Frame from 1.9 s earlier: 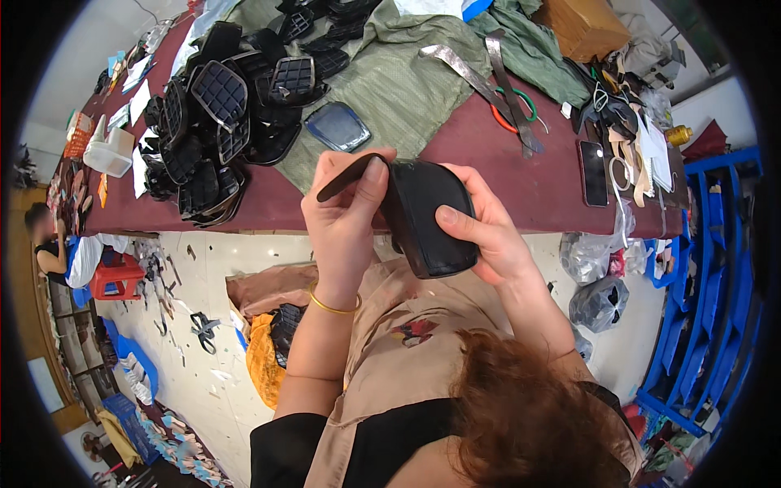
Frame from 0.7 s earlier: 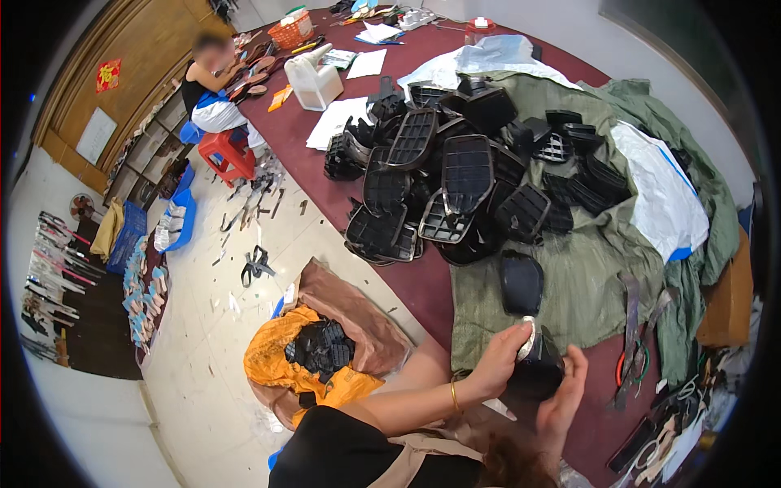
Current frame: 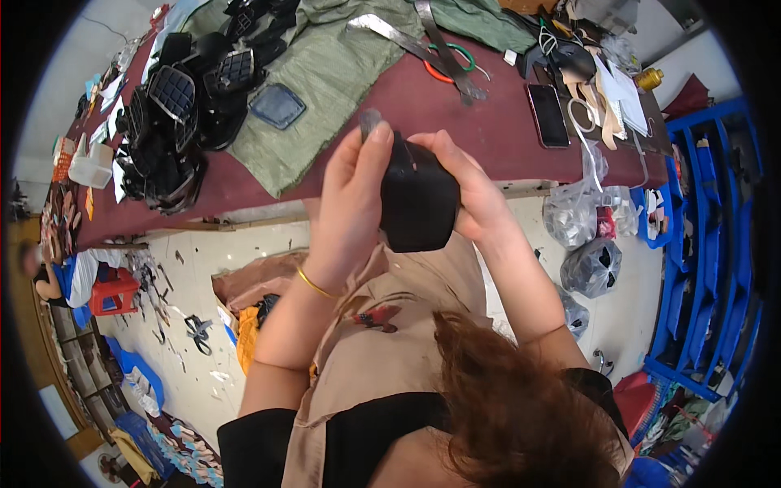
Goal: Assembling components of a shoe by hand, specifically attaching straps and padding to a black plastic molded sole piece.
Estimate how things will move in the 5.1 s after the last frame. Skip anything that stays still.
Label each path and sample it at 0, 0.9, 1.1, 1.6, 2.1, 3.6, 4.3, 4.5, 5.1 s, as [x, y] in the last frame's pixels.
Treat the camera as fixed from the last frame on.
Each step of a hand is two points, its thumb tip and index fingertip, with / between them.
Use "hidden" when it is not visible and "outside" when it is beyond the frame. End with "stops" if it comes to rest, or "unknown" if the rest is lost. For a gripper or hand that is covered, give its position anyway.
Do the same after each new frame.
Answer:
black molded sole piece: [419, 199] [432, 218] [411, 161] [373, 124] [262, 148] [349, 131] [387, 120] [376, 109] [366, 164]
dark metallic strip: [376, 137] [511, 195] [451, 129] [371, 80] [290, 202] [346, 197] [373, 182] [378, 162] [362, 222]
left hand: [379, 127]/[397, 138] [319, 131]/[397, 117] [318, 128]/[385, 109] [389, 163]/[341, 103] [200, 138]/[277, 102] [269, 98]/[354, 86] [353, 156]/[371, 189] [357, 150]/[373, 174] [330, 139]/[335, 120]
right hand: [432, 136]/[416, 133] [378, 263]/[386, 184] [430, 199]/[408, 139] [429, 82]/[385, 80] [342, 142]/[348, 109] [369, 137]/[370, 135] [395, 145]/[406, 139] [388, 129]/[400, 120] [394, 151]/[373, 172]

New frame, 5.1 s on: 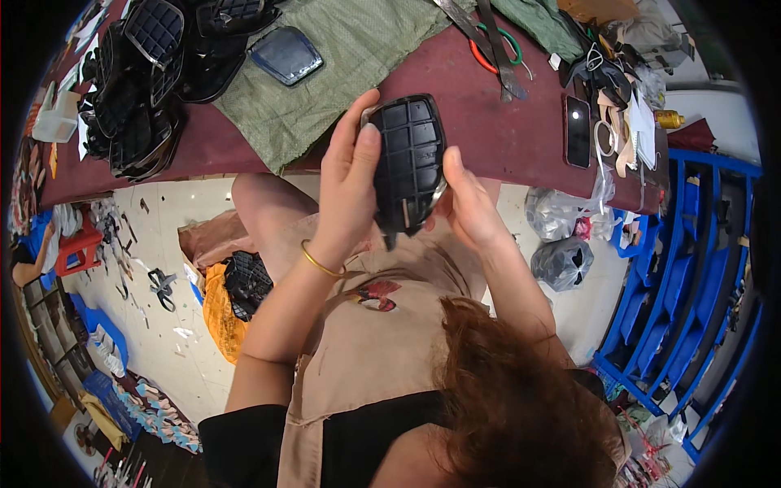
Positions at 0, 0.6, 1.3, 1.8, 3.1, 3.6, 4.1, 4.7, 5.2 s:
black molded sole piece: [406, 161] [416, 185] [438, 170] [441, 175] [443, 114] [108, 18] [117, 8] stops
dark metallic strip: [393, 229] [379, 237] [401, 190] [408, 191] [419, 158] hidden hidden hidden hidden
dark metallic strip: [494, 39] [494, 39] [494, 39] [494, 39] [494, 39] [494, 39] [500, 12] [507, 142] [562, 189]
dark metallic strip: hidden hidden hidden hidden hidden hidden [500, 14] [497, 140] [549, 174]
left hand: [373, 127]/[376, 98] [406, 147]/[411, 115] [442, 124]/[446, 109] [441, 121]/[447, 108] [401, 130]/[404, 160] [95, 25]/[98, 34] [442, 36]/[440, 52] [489, 82]/[502, 88] [534, 171]/[559, 149]
right hand: [441, 154]/[406, 167] [459, 133]/[443, 137] [443, 113]/[445, 129] [448, 120]/[453, 133] [481, 87]/[479, 65] [436, 88]/[437, 84] [501, 39]/[511, 32] [510, 144]/[508, 136] [542, 183]/[537, 178]

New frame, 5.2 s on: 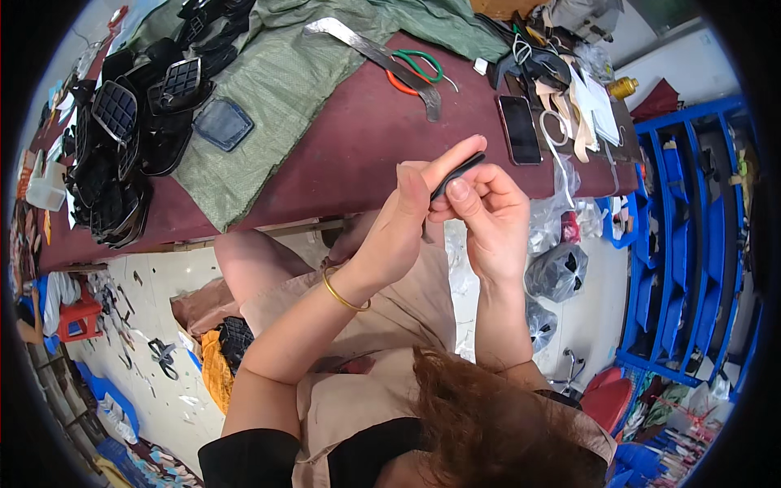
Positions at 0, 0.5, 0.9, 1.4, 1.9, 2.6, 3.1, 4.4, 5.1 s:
black molded sole piece: [222, 123] [222, 123] [222, 123] [225, 123] [260, 141] [344, 187] [338, 187] [349, 248] [382, 166]
dark metallic strip: [454, 177] [558, 233] [547, 180] [309, 185] [139, 290] [318, 238] [324, 223] [372, 236] [290, 243]
dark metallic strip: [458, 171] [375, 112] [378, 71] stops
left hand: [424, 170]/[468, 143] [342, 84]/[354, 76] [447, 102]/[433, 65] [226, 113]/[210, 127] [332, 206]/[317, 180] [323, 188]/[326, 179] [324, 195]/[328, 178] [333, 267]/[361, 206] [349, 215]/[294, 138]
right hand: [453, 183]/[451, 180] [621, 287]/[610, 262] [569, 199]/[566, 175] [379, 138]/[356, 146] [273, 286]/[233, 240] [367, 237]/[401, 219] [390, 224]/[408, 204] [391, 225]/[392, 211] [385, 181]/[407, 116]

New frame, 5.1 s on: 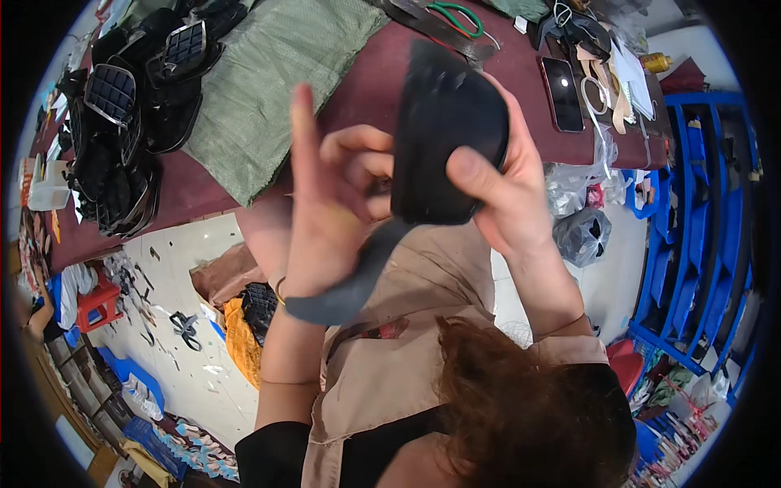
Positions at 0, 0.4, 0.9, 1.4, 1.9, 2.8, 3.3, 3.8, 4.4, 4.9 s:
black molded sole piece: [449, 137] [441, 138] [416, 190] [406, 202] [388, 194] [533, 130] [350, 195] [372, 184] [408, 157] [412, 132]
dark metallic strip: [372, 259] [304, 196] [365, 160] [353, 184] [380, 153] [532, 73] [315, 159] [375, 124] [430, 96] [443, 165]
left hand: [406, 191]/[331, 99] [327, 185]/[332, 152] [356, 119]/[349, 109] [346, 133]/[347, 123] [326, 133]/[357, 136] outside/[583, 485] [298, 146]/[320, 138] [309, 132]/[330, 146] [316, 132]/[383, 97] [388, 188]/[358, 124]
right hand: [457, 157]/[471, 77] [456, 123]/[448, 100] [423, 175]/[418, 144] [412, 203]/[404, 146] [408, 225]/[405, 136] [556, 96]/[558, 67] [388, 164]/[357, 90] [377, 119]/[371, 117] [431, 165]/[410, 156] [480, 91]/[437, 79]

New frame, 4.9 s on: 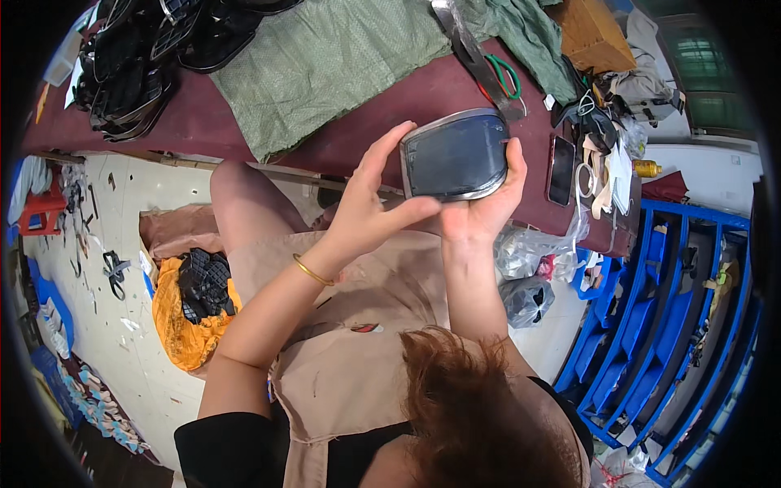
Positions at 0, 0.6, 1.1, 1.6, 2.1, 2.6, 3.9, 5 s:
black molded sole piece: [454, 156] [362, 167] [387, 161] [384, 140] [467, 127] [448, 139] [429, 162] [420, 133]
dark metallic strip: [470, 193] [366, 262] [373, 238] [368, 214] [430, 185] [423, 195] [398, 196] [397, 177]
left hand: [426, 194]/[409, 130] [290, 103]/[393, 102] [377, 132]/[404, 100] [328, 81]/[402, 97] [418, 158]/[424, 182] [397, 102]/[409, 102] [436, 132]/[444, 115] [400, 93]/[413, 96]
right hand: [518, 146]/[489, 122] [424, 203]/[402, 204] [390, 195]/[386, 228] [395, 162]/[405, 152] [469, 156]/[471, 140] [466, 148]/[451, 134] [458, 122]/[457, 139] [439, 139]/[439, 122]

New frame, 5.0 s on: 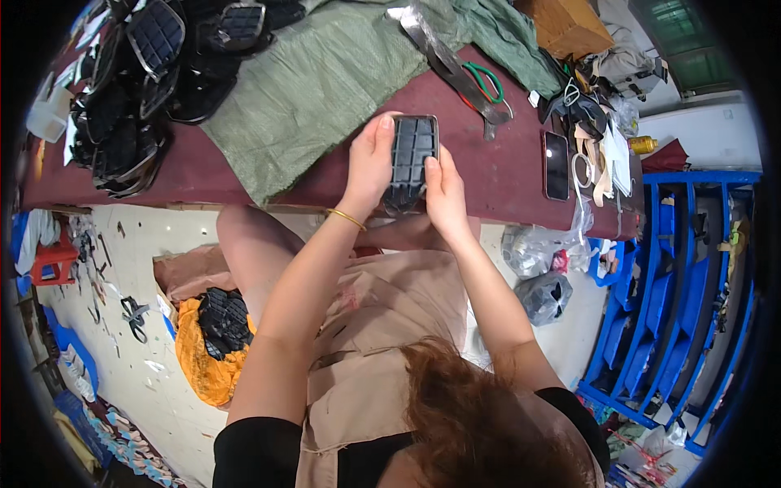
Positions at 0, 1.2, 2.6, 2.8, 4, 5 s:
black molded sole piece: [412, 156] outside outside outside outside hidden
dark metallic strip: [449, 66] [449, 66] [378, 126] [354, 92] [359, 86] [446, 124]
black molded sole piece: [283, 15] [283, 15] [283, 15] [283, 15] [280, 17] [410, 182]
left hand: [388, 121]/[401, 120] [103, 21]/[114, 32] [349, 32]/[339, 12] [298, 30]/[289, 21] [287, 34]/[278, 43] [372, 111]/[389, 132]
right hand: [432, 160]/[430, 142] [400, 132]/[400, 128] [367, 133]/[357, 132] [355, 80]/[344, 78] [352, 75]/[347, 69] [448, 126]/[440, 116]

